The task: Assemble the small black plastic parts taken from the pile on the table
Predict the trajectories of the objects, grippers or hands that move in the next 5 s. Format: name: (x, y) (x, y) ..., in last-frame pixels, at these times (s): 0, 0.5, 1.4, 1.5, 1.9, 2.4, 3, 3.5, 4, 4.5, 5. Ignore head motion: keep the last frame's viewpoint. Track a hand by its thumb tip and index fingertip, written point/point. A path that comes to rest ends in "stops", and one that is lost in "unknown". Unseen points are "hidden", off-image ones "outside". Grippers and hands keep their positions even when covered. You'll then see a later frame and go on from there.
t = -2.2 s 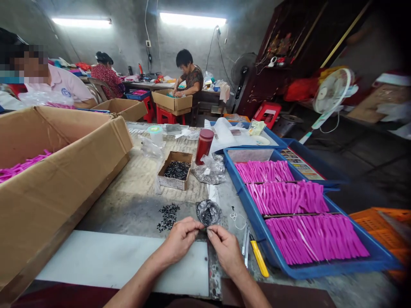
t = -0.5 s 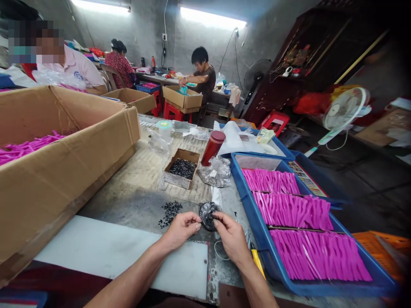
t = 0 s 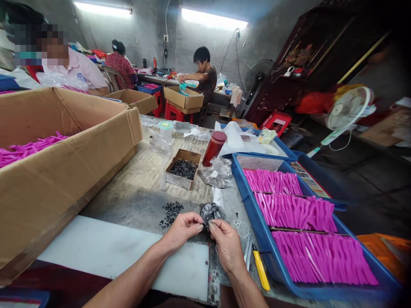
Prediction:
small black plastic part: (204, 224) (204, 224) (205, 225) (205, 225) (206, 226) (205, 226) (204, 227) (186, 173) hidden hidden hidden
left hand: (206, 228)/(203, 228) (204, 227)/(202, 227) (205, 227)/(203, 228) (205, 228)/(203, 228) (206, 231)/(203, 232) (205, 230)/(203, 231) (205, 231)/(203, 232) (188, 176)/(187, 178) (183, 212)/(187, 216) (183, 223)/(185, 227) (197, 220)/(199, 225)
right hand: (210, 225)/(208, 226) (212, 224)/(212, 226) (207, 228)/(208, 220) (208, 228)/(208, 220) (207, 230)/(209, 220) (207, 228)/(209, 218) (206, 228)/(208, 220) (218, 227)/(216, 222) (221, 231)/(220, 226) (221, 233)/(219, 229) (218, 220)/(212, 219)

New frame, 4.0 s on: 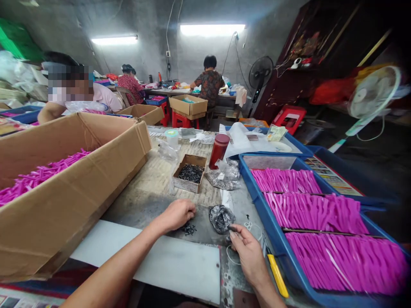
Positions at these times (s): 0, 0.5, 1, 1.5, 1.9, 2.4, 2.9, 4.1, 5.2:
small black plastic part: hidden hidden (209, 221) (210, 221) (211, 222) (217, 223) (220, 227) stops
left hand: (191, 214)/(195, 218) (192, 225)/(194, 229) (205, 221)/(207, 227) (204, 226)/(206, 233) (206, 224)/(209, 229) (218, 225)/(216, 229) (219, 228)/(217, 230) stops
right hand: (229, 232)/(228, 227) (229, 234)/(228, 231) (227, 222)/(221, 220) (224, 223)/(221, 224) (226, 220)/(222, 220) (226, 225)/(225, 224) (224, 224)/(223, 228) (224, 226)/(224, 232) (224, 227)/(224, 235)

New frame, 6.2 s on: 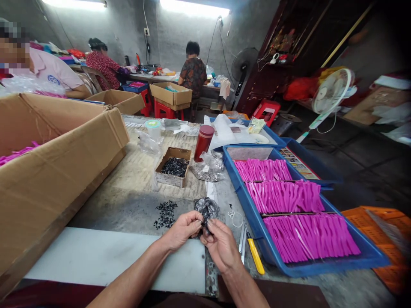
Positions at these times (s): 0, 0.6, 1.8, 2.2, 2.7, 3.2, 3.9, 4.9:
small black plastic part: (204, 223) (203, 223) (202, 222) (201, 222) (176, 172) hidden hidden hidden
left hand: (203, 223)/(202, 225) (203, 224)/(201, 226) (203, 222)/(201, 225) (200, 222)/(200, 224) (178, 174)/(175, 179) (174, 191)/(179, 193) (174, 199)/(176, 202) (179, 199)/(179, 203)
right hand: (208, 221)/(209, 227) (206, 222)/(207, 228) (203, 220)/(203, 229) (207, 218)/(203, 230) (215, 223)/(209, 226) (219, 226)/(213, 224) (216, 227)/(210, 225) (214, 226)/(208, 228)

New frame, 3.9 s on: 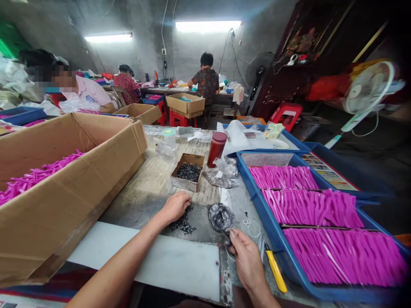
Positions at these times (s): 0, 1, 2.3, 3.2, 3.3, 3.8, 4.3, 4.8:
small black plastic part: hidden hidden hidden (199, 208) (204, 213) (220, 229) (219, 228) (214, 222)
left hand: (188, 202)/(191, 206) (193, 202)/(194, 206) (188, 208)/(191, 210) (196, 210)/(199, 211) (203, 215)/(203, 216) (220, 229)/(218, 232) (218, 229)/(219, 233) (213, 224)/(212, 227)
right hand: (230, 232)/(224, 231) (228, 232)/(222, 233) (227, 233)/(221, 235) (226, 232)/(221, 238) (225, 231)/(221, 241) (220, 230)/(218, 239) (219, 229)/(219, 238) (224, 219)/(219, 220)

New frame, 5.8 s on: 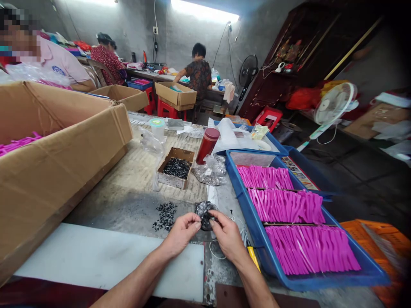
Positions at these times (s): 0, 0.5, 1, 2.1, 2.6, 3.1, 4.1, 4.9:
small black plastic part: (201, 222) (203, 222) (203, 223) (204, 226) (205, 226) (184, 187) hidden hidden
left hand: (203, 224)/(200, 225) (203, 224)/(200, 226) (202, 224)/(200, 226) (206, 228)/(202, 230) (205, 227)/(202, 230) (186, 190)/(184, 192) (175, 205)/(176, 208) (205, 232)/(203, 238)
right hand: (213, 221)/(206, 212) (207, 227)/(204, 221) (206, 228)/(204, 220) (206, 229)/(207, 219) (206, 226)/(207, 218) (214, 228)/(213, 221) (215, 234)/(213, 229) (207, 237)/(204, 243)

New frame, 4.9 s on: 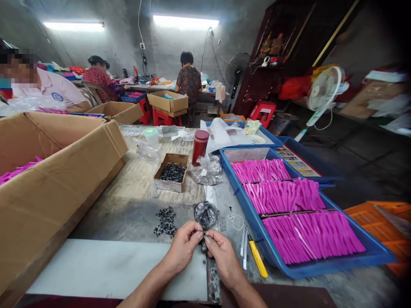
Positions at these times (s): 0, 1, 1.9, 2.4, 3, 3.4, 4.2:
right hand: (204, 237)/(203, 243) (204, 236)/(204, 241) (209, 218)/(206, 221) (209, 219)/(207, 221) (211, 222)/(203, 215) (205, 227)/(205, 227) (206, 226)/(206, 231)

